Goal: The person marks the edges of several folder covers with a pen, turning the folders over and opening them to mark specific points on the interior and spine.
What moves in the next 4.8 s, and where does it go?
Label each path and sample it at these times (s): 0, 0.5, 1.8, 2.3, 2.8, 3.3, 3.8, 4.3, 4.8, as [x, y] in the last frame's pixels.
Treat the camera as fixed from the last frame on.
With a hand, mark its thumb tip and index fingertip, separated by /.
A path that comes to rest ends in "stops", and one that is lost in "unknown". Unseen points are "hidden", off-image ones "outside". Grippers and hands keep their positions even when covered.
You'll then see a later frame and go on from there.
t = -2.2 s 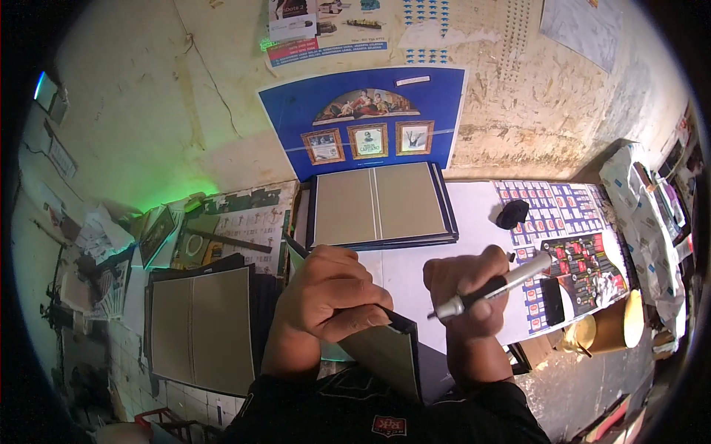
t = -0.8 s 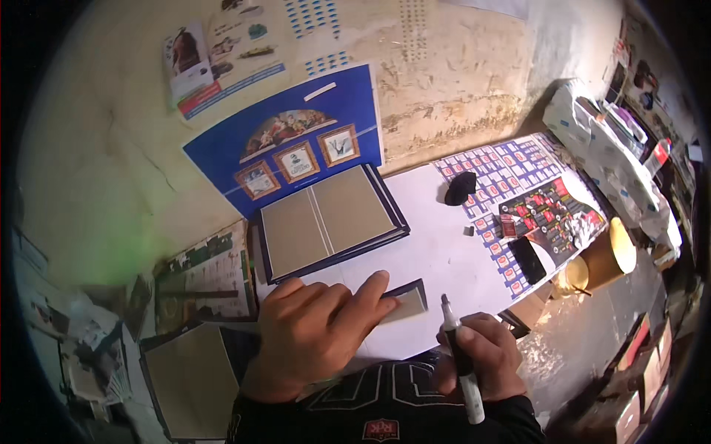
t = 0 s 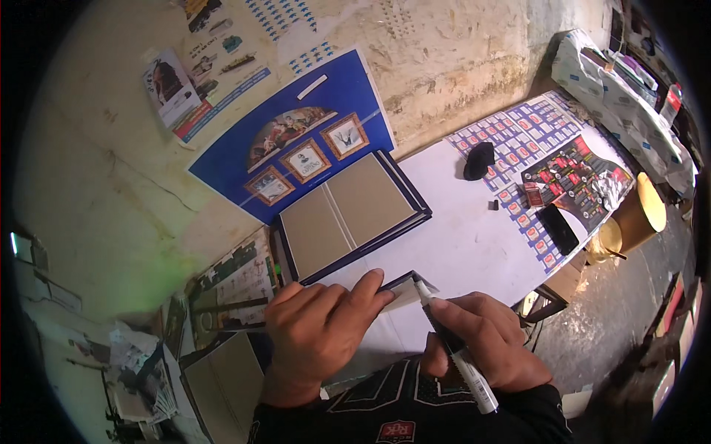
navy folder cover with tan lining: [383, 311] [372, 311] [354, 304] [354, 275] [361, 251] [380, 245] [347, 272] [317, 289] [319, 247]
white and black whiteboard marker: [455, 344] [444, 341] [445, 342] [506, 227] [479, 205] [500, 203] [436, 176] [334, 224] [448, 243]
left hand: [380, 295]/[373, 270] [367, 295]/[358, 272] [346, 288]/[331, 268] [206, 239]/[221, 233] [239, 227]/[248, 230] [262, 213]/[273, 218] [240, 258]/[244, 259] [266, 254]/[275, 255] [251, 217]/[254, 216]
right hand: [416, 342]/[435, 300] [416, 332]/[424, 297] [417, 329]/[422, 296] [489, 229]/[489, 205] [457, 208]/[454, 200] [486, 202]/[477, 201] [422, 200]/[415, 189] [306, 255]/[316, 221] [429, 253]/[430, 232]

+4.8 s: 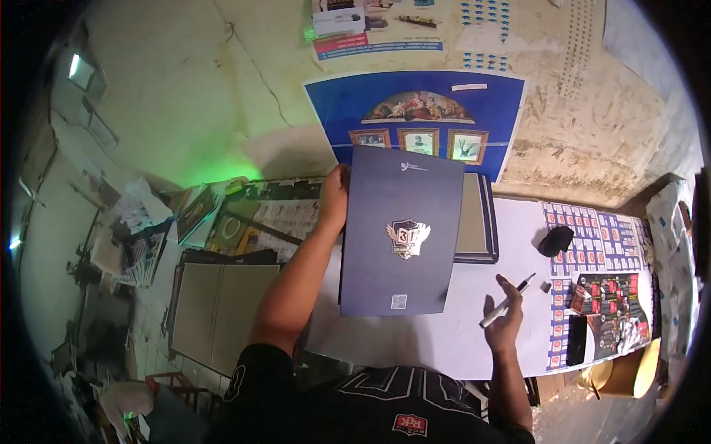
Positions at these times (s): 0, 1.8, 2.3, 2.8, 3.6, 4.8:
navy folder cover with tan lining: [400, 233] [447, 263] [454, 317] [420, 349] [409, 371] [416, 380]
white and black whiteboard marker: [508, 301] [538, 240] [493, 274] [478, 376] [506, 413] [518, 421]
left hand: [354, 167]/[356, 167] [400, 325]/[410, 326] [422, 335]/[431, 336] [406, 326]/[415, 313] [404, 343]/[392, 329] [494, 327]/[462, 338]
right hand: [488, 298]/[502, 283] [514, 224]/[532, 225] [456, 307]/[478, 253] [416, 409]/[430, 369] [447, 431]/[448, 405] [484, 414]/[509, 400]

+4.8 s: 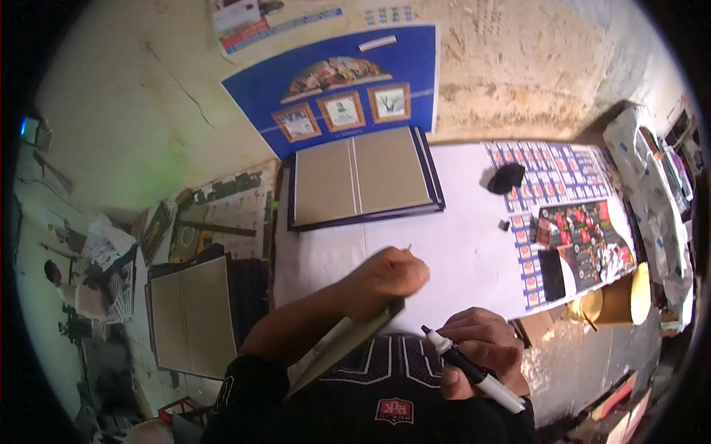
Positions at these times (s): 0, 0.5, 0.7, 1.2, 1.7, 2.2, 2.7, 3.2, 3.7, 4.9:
white and black whiteboard marker: [473, 371] [469, 372] [465, 369] [453, 364] [454, 366] [449, 357] [453, 356] [455, 357] [454, 360] [441, 379]
left hand: [423, 269]/[395, 287] [428, 293]/[403, 309] [427, 295]/[402, 311] [424, 291]/[398, 309] [422, 290]/[396, 308] [419, 290]/[394, 307] [420, 288]/[395, 306] [418, 288]/[394, 304] stops
right hand: [430, 367]/[455, 347] [434, 358]/[465, 344] [426, 356]/[453, 342] [418, 350]/[443, 337] [416, 353]/[442, 338] [417, 347]/[440, 332] [421, 346]/[445, 330] [416, 344]/[443, 329] [415, 348]/[442, 333] [410, 371]/[431, 360]

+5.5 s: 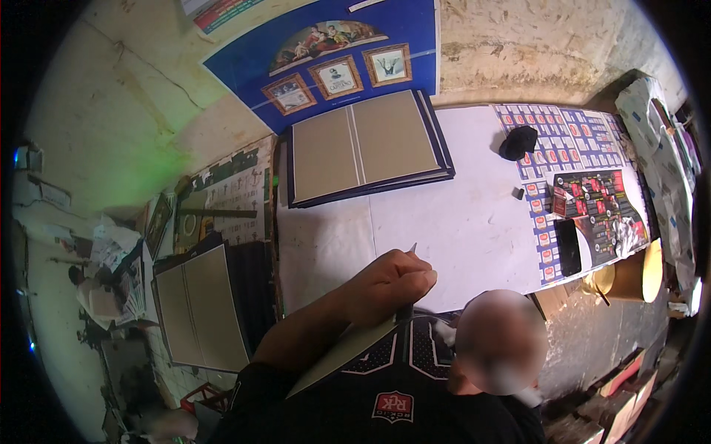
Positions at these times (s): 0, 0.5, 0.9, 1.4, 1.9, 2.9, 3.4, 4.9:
navy folder cover with tan lining: [355, 344] [357, 347] [352, 301] [354, 265] [353, 262] [343, 250] [335, 245] [434, 279]
white and black whiteboard marker: [483, 361] [481, 372] [542, 355] [489, 343] [488, 331] [485, 336] [544, 291] [577, 259]
left hand: [430, 275]/[401, 296] [434, 276]/[407, 296] [445, 245]/[410, 261] [445, 186]/[419, 210] [445, 189]/[419, 212] [439, 196]/[416, 216] [429, 168]/[402, 194] [369, 217]/[351, 202]
right hand: [439, 358]/[472, 338] [436, 370]/[468, 339] [517, 349]/[541, 324] [463, 338]/[478, 326] [455, 322]/[469, 299] [455, 315]/[473, 293] [520, 280]/[535, 253] [563, 230]/[572, 221]

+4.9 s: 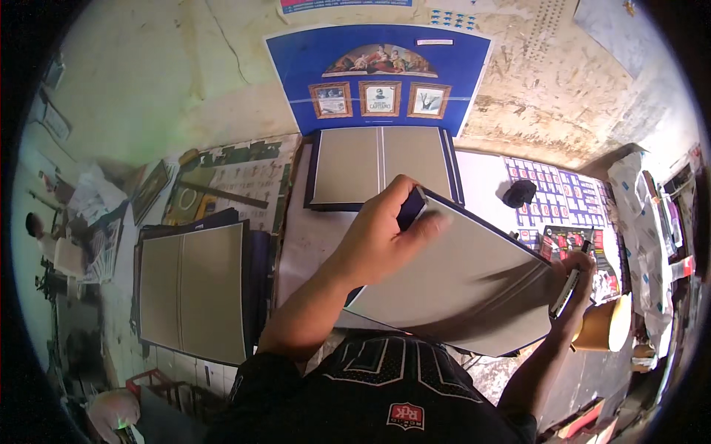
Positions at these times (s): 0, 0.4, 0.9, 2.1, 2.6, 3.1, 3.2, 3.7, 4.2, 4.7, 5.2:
navy folder cover with tan lining: [467, 283] [459, 285] [418, 298] [425, 293] stops
white and black whiteboard marker: [570, 283] [545, 265] [463, 250] [446, 276] [447, 301] [454, 301] [454, 302] [454, 302] [453, 304] [455, 298] [454, 291]
left hand: [446, 216]/[429, 202] [379, 196]/[382, 222] [360, 252]/[354, 246] [382, 263]/[403, 256] [395, 289]/[408, 283] [405, 298]/[419, 284] [406, 299]/[420, 284] [411, 307]/[421, 286] [410, 308]/[416, 284] [412, 307]/[416, 281] [402, 295]/[407, 275]
right hand: [561, 260]/[568, 253] [541, 245]/[538, 237] [454, 245]/[457, 234] [452, 269]/[437, 268] [434, 314]/[439, 294] [451, 313]/[450, 292] [451, 314]/[451, 293] [457, 313]/[450, 292] [454, 314]/[447, 295] [460, 304]/[449, 288] [451, 294]/[448, 282]

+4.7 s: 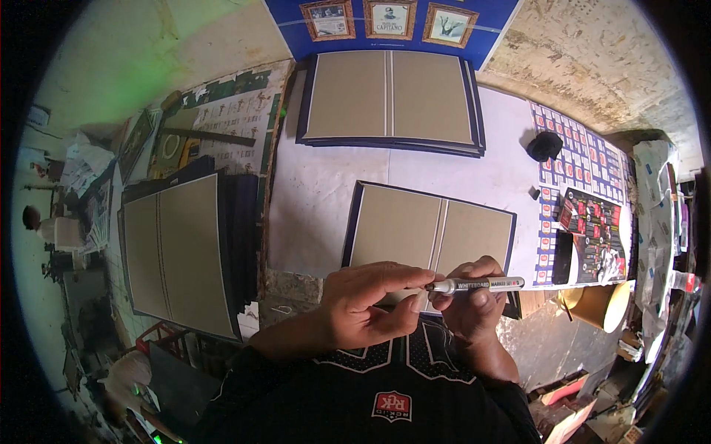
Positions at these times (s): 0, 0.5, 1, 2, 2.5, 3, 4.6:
navy folder cover with tan lining: [433, 248] [433, 248] [433, 248] [433, 248] [433, 248] [433, 248] [392, 241]
gray-green marker: hidden hidden hidden [469, 277] [440, 291] [420, 241] [365, 203]
left hand: [422, 300]/[431, 269] [410, 275]/[418, 251] [340, 226]/[343, 239] [423, 239]/[422, 232] [417, 269]/[410, 261] [383, 269]/[368, 237] [340, 248]/[323, 228]
right hand: [481, 296]/[468, 269] [472, 282]/[469, 262] [537, 203]/[550, 200] [443, 275]/[452, 254] [410, 281]/[420, 267] [412, 235]/[418, 230] [351, 209]/[356, 205]

